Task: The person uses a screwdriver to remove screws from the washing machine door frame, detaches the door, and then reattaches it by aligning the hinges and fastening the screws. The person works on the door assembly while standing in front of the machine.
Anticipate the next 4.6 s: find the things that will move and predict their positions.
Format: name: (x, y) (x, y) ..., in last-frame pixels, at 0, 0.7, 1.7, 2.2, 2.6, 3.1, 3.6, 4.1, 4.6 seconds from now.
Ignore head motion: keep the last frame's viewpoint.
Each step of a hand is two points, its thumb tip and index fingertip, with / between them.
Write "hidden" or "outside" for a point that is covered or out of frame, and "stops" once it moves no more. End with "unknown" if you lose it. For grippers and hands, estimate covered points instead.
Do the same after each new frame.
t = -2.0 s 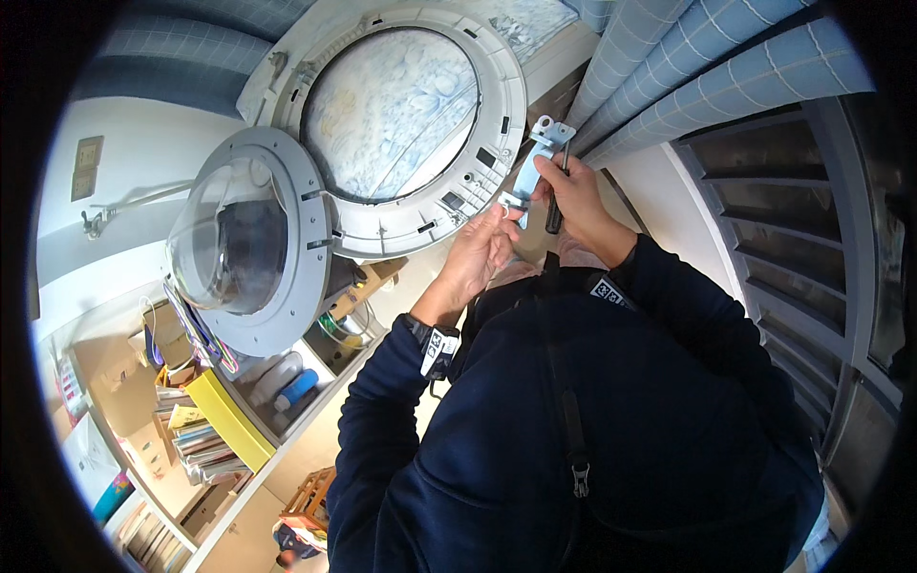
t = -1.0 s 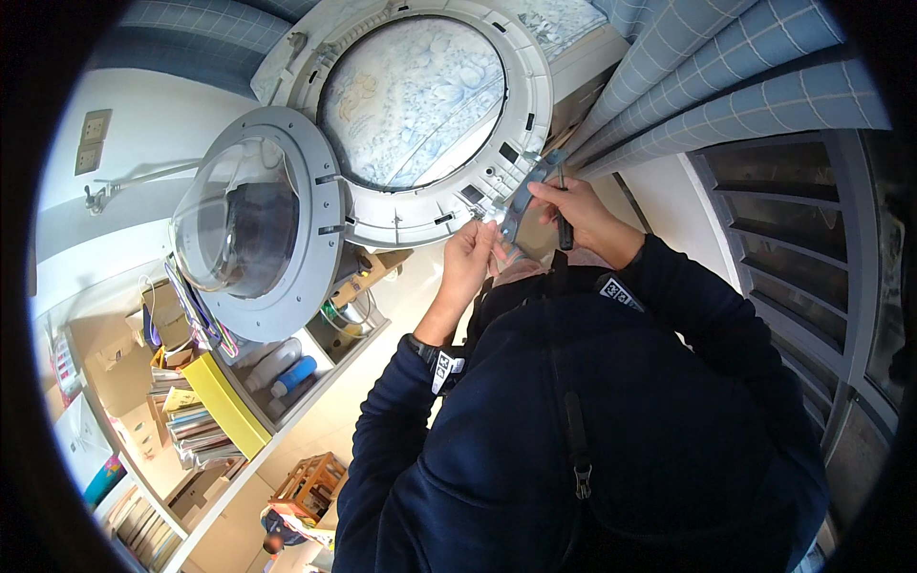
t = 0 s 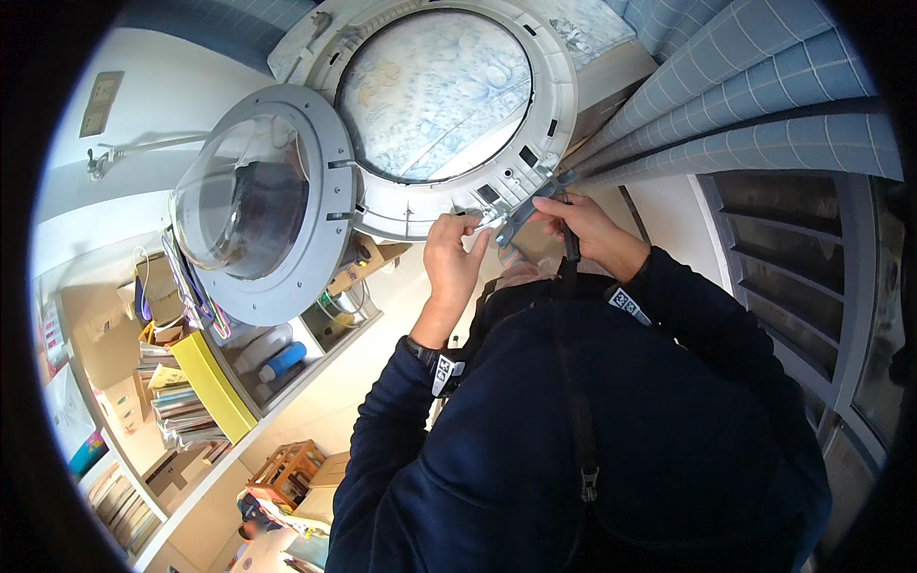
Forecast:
left hand: (486, 234)/(476, 225) (488, 226)/(479, 221) (480, 220)/(474, 223) (480, 214)/(465, 233) (482, 210)/(473, 228) (481, 211)/(470, 230) (548, 168)/(537, 165) (555, 163)/(541, 160) (545, 155)/(534, 153)

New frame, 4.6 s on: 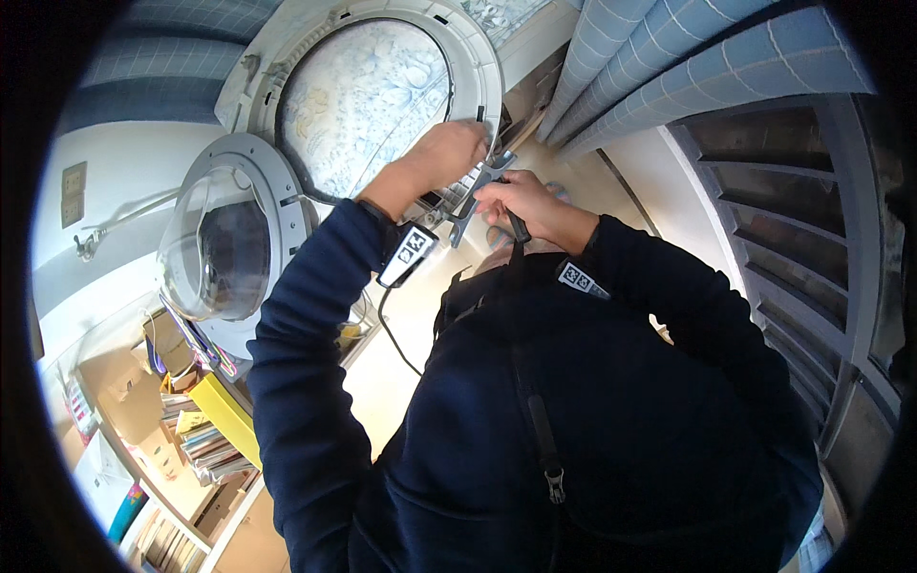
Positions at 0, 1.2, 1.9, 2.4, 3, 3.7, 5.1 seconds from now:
left hand: (484, 143)/(475, 143) (487, 134)/(472, 161) (432, 219)/(427, 226) (430, 214)/(425, 230) (430, 212)/(423, 233) (432, 212)/(423, 233) (447, 169)/(439, 186)

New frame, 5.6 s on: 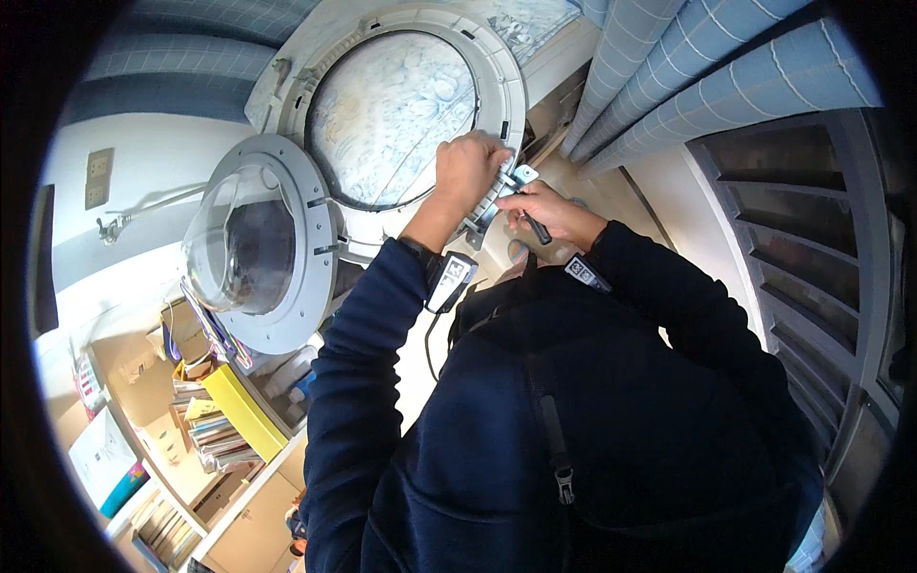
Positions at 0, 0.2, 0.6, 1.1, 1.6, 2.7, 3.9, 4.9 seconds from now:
left hand: (507, 153)/(494, 153) (504, 152)/(491, 153) (504, 154)/(468, 139) (506, 157)/(463, 136) (507, 160)/(467, 135) (451, 230)/(441, 236) (455, 224)/(447, 233) (458, 235)/(452, 225)

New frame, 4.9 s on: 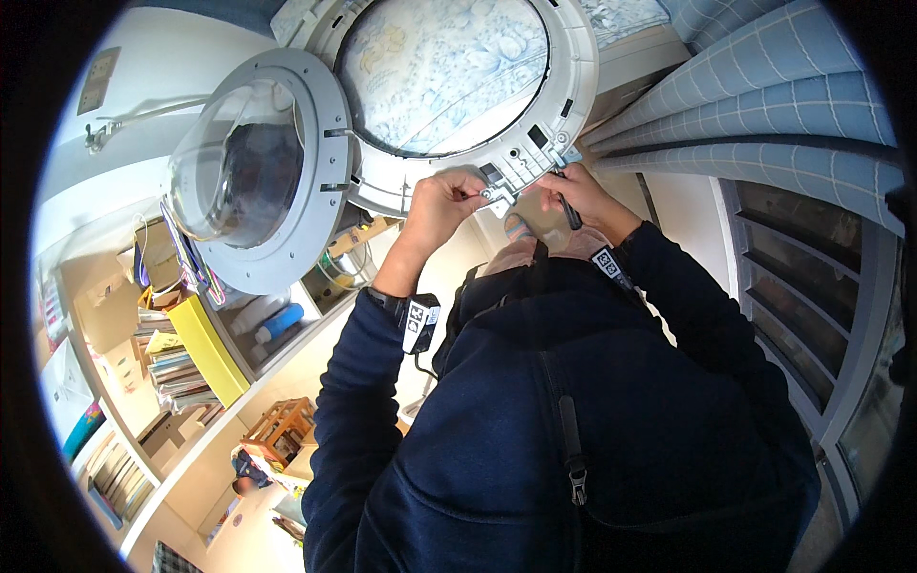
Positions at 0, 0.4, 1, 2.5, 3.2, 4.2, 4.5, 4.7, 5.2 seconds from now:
left hand: (482, 201)/(478, 190) (484, 200)/(478, 192) (487, 195)/(479, 191) (483, 197)/(468, 192) (485, 200)/(470, 197) (480, 200)/(480, 190) (485, 200)/(486, 188) (476, 195)/(476, 185) (485, 192)/(500, 196)

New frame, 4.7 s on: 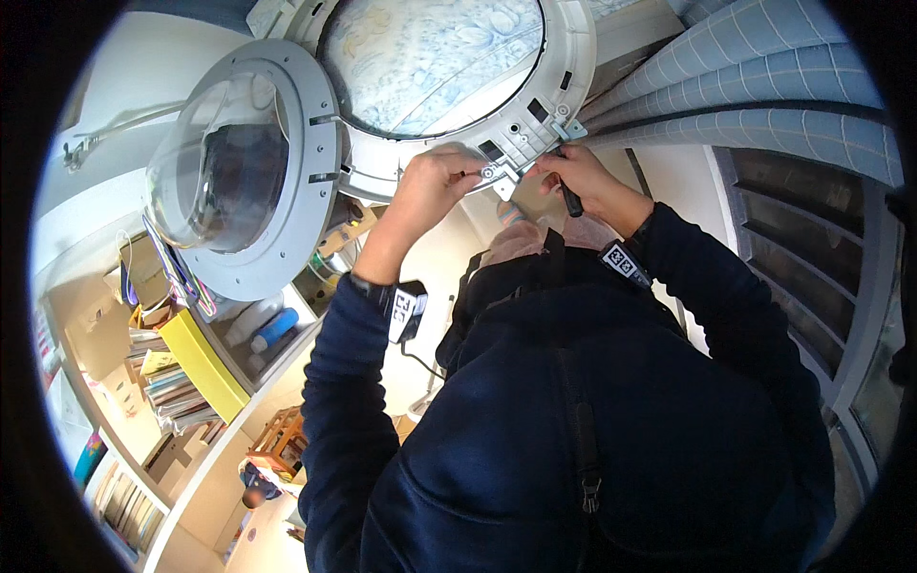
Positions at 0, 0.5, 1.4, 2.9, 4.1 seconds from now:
black-handled screwdriver: (569, 196) (567, 196) (597, 165) (607, 152) (610, 162)
left hand: (475, 177)/(474, 165) (484, 173)/(499, 177) (480, 174)/(486, 170) (512, 176)/(499, 174) (499, 161)/(489, 166)
right hand: (536, 155)/(527, 159) (537, 154)/(529, 160) (557, 129)/(560, 128) (556, 105)/(560, 118) (565, 115)/(565, 116)

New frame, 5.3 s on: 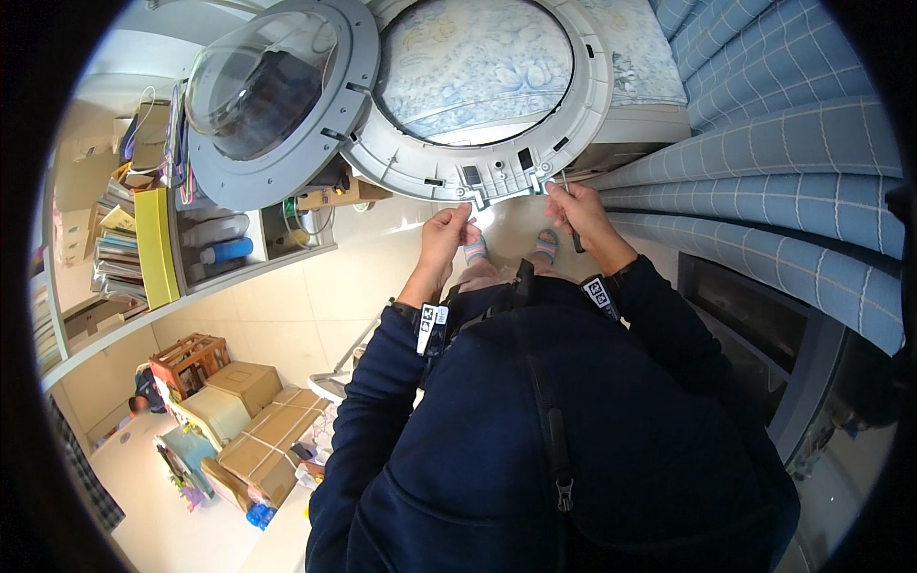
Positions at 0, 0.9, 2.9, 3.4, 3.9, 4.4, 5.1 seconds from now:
metal door hinge bracket: (506, 196) (509, 195) (506, 203) (508, 201) (509, 201) (508, 198) (475, 199)
black-handled screwdriver: (575, 229) (577, 226) (527, 162) (527, 160) (546, 149) (525, 175) (495, 215)
left hand: (467, 204)/(472, 218) (465, 201)/(469, 220) (454, 221)/(449, 198) (459, 214)/(454, 192) (458, 214)/(453, 191) (449, 217)/(450, 186) (466, 203)/(465, 188)
right hand: (548, 186)/(548, 200) (547, 183)/(551, 201) (539, 175)/(539, 167) (539, 172)/(541, 166) (552, 160)/(552, 156) (542, 162)/(542, 161) (506, 205)/(490, 191)

